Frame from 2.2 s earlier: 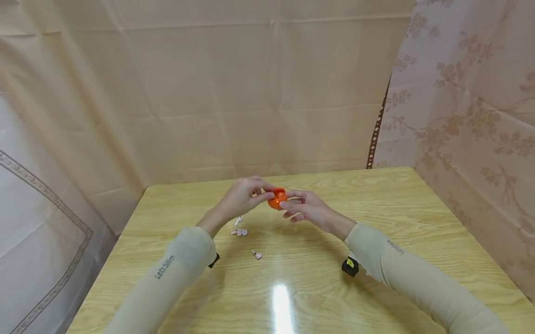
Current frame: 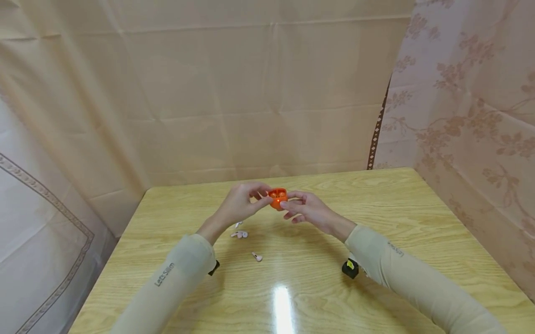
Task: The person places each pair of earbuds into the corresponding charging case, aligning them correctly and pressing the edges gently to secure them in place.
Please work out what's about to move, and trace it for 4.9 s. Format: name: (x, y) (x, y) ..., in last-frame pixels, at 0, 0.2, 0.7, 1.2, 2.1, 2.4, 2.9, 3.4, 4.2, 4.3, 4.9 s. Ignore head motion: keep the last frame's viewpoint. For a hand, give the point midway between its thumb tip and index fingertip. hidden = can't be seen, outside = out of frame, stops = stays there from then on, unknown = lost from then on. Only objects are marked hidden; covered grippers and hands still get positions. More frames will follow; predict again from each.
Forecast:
left hand: (274, 197) (274, 196) (276, 194) (276, 197) (278, 198) (278, 199) (280, 199) (281, 202) (282, 207) (281, 207) (274, 201)

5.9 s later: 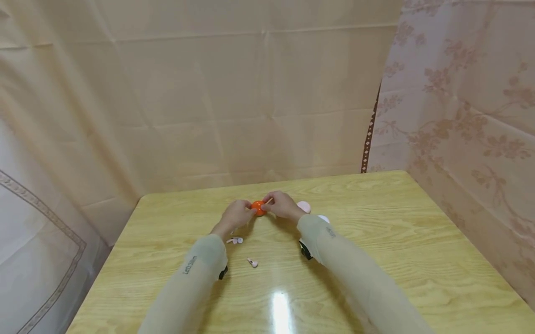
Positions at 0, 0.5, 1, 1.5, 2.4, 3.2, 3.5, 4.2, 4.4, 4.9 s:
left hand: (256, 210) (256, 208) (255, 207) (255, 212) (256, 214) (257, 212) (256, 218) (276, 225) (283, 227) (291, 233)
right hand: (263, 206) (261, 204) (261, 205) (259, 211) (259, 211) (269, 205) (288, 206) (316, 217) (319, 219) (318, 222)

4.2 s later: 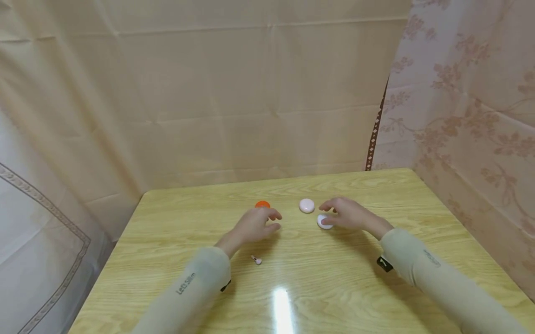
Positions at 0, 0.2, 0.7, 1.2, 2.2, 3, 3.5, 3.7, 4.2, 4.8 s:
white charging case: (324, 222) (324, 221) (325, 221) (322, 224) (305, 224) (290, 218) (290, 215) stops
left hand: (281, 223) (289, 225) (296, 231) (301, 231) (295, 225) (289, 220) stops
right hand: (321, 215) (324, 217) (323, 220) (319, 227) (304, 227) (292, 220) (293, 217) (292, 214) stops

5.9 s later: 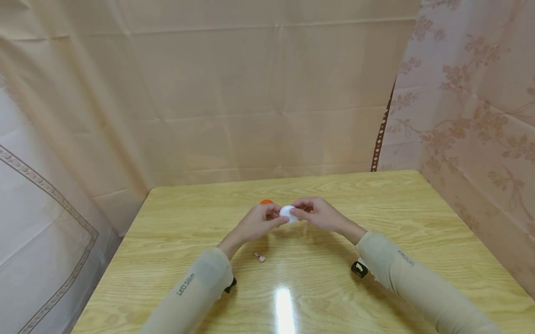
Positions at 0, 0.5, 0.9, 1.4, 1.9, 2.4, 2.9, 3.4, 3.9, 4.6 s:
white charging case: (288, 213) (288, 212) (286, 212) (292, 211) (290, 206) stops
left hand: (288, 219) (287, 219) (286, 217) (289, 219) (288, 215) (287, 209) (286, 209) (282, 215) (270, 220) (254, 231)

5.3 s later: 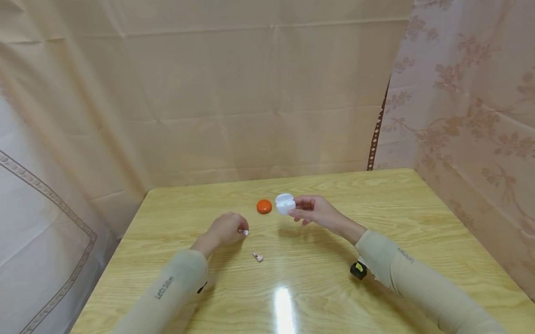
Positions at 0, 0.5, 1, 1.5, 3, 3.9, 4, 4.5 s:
white earbud: (246, 233) (246, 234) (246, 234) (247, 233) (250, 227) (249, 222) stops
left hand: (246, 234) (247, 235) (246, 235) (249, 235) (255, 229) (255, 226) stops

